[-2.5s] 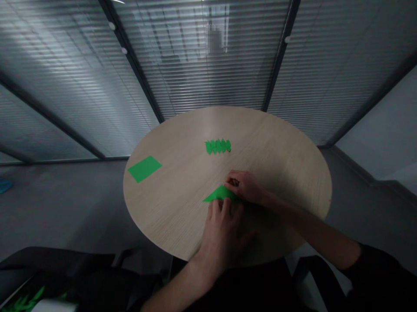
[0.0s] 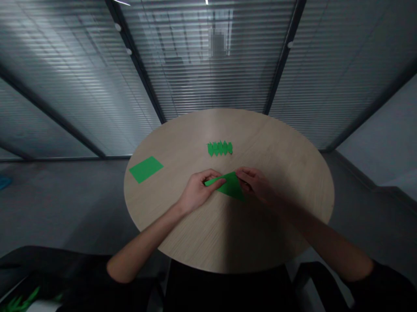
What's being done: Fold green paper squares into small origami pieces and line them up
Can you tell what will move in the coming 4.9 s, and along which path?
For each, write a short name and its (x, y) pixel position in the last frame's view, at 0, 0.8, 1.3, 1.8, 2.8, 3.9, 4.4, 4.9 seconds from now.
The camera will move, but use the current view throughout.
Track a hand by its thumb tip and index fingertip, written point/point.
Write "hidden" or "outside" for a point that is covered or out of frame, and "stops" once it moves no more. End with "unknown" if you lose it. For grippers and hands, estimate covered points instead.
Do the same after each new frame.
green paper square folded diagonally: (230, 184) (231, 185) (231, 186) (232, 189) (233, 193) (232, 193) (225, 180) (225, 179)
left hand: (225, 180)/(223, 183) (225, 179)/(223, 184) (225, 179)/(223, 184) (226, 181)/(223, 186) (230, 185)/(226, 193) (230, 184)/(225, 191) (225, 173)/(217, 183) (220, 174)/(216, 181)
right hand: (234, 172)/(237, 182) (233, 177)/(236, 182) (233, 180)/(237, 182) (232, 180)/(237, 183) (231, 182)/(235, 186) (231, 184)/(233, 185) (233, 192)/(239, 193) (229, 189)/(232, 192)

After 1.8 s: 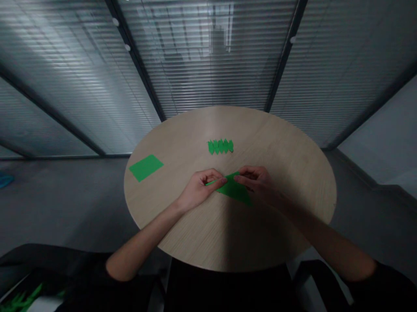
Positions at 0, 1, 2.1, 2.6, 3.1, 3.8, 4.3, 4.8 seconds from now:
green paper square folded diagonally: (233, 187) (233, 191) (233, 191) (226, 178) (225, 177) (227, 182) (227, 183) (233, 193)
left hand: (227, 180)/(224, 185) (231, 184)/(227, 191) (230, 183)/(226, 190) (225, 172)/(217, 182) (220, 172)/(216, 180) (225, 176)/(220, 184) (225, 177)/(219, 186) (231, 184)/(225, 192)
right hand: (233, 178)/(238, 181) (231, 181)/(236, 185) (232, 182)/(234, 184) (234, 190)/(240, 192) (229, 188)/(233, 190) (229, 184)/(238, 194) (231, 185)/(238, 194) (231, 179)/(238, 185)

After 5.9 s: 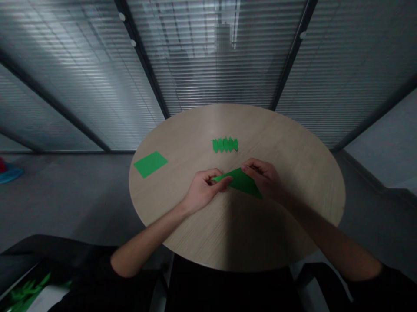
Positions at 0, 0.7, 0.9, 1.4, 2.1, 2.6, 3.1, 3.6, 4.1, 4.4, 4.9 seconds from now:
left hand: (232, 178)/(224, 189) (229, 175)/(221, 191) (215, 161)/(212, 189) (232, 179)/(226, 190) (234, 183)/(230, 191) (234, 181)/(226, 194) (238, 185)/(231, 196) (240, 187)/(231, 200) (243, 189)/(236, 197) (246, 192)/(236, 201) (247, 193)/(237, 200)

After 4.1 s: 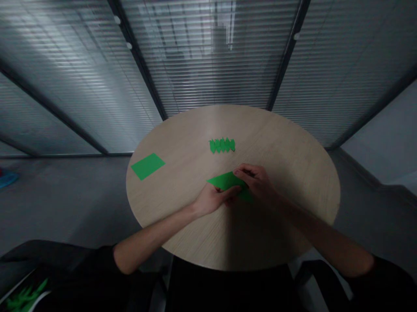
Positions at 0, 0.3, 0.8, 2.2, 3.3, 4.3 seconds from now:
left hand: (241, 188)/(233, 197) (243, 192)/(234, 201) (244, 192)/(235, 199) (248, 203)/(239, 203) (239, 187)/(228, 203) (231, 186)/(221, 198)

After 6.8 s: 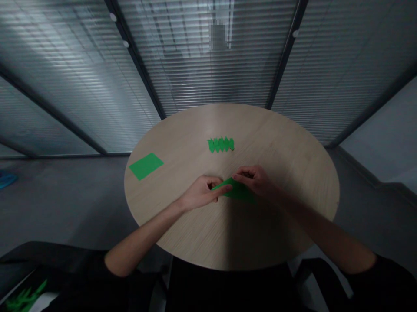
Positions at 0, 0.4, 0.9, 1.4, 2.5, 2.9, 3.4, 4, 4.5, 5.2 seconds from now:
left hand: (232, 187)/(222, 198) (231, 195)/(227, 197) (232, 189)/(218, 203) (235, 202)/(236, 195) (247, 232)/(244, 203) (255, 237)/(248, 203) (258, 231)/(245, 203) (250, 228)/(237, 199) (248, 226)/(231, 198) (241, 220)/(230, 196)

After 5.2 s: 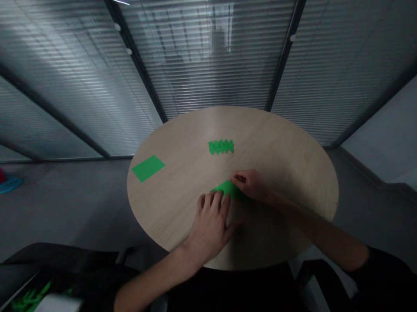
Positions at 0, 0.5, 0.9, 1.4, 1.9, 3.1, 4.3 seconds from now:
green paper square folded diagonally: (229, 190) (230, 190) (229, 185) (233, 181) (236, 187) (235, 181) (230, 177)
left hand: (241, 221)/(230, 197) (235, 220)/(228, 195) (231, 198)/(221, 182) (231, 185)/(229, 174) (232, 182)/(230, 184) (229, 183)/(231, 185) (222, 182)/(229, 179)
right hand: (230, 179)/(235, 186) (231, 179)/(234, 186) (231, 175)/(233, 181) (231, 171)/(235, 177) (232, 176)/(233, 179) (234, 172)/(235, 175) (242, 174)/(238, 174)

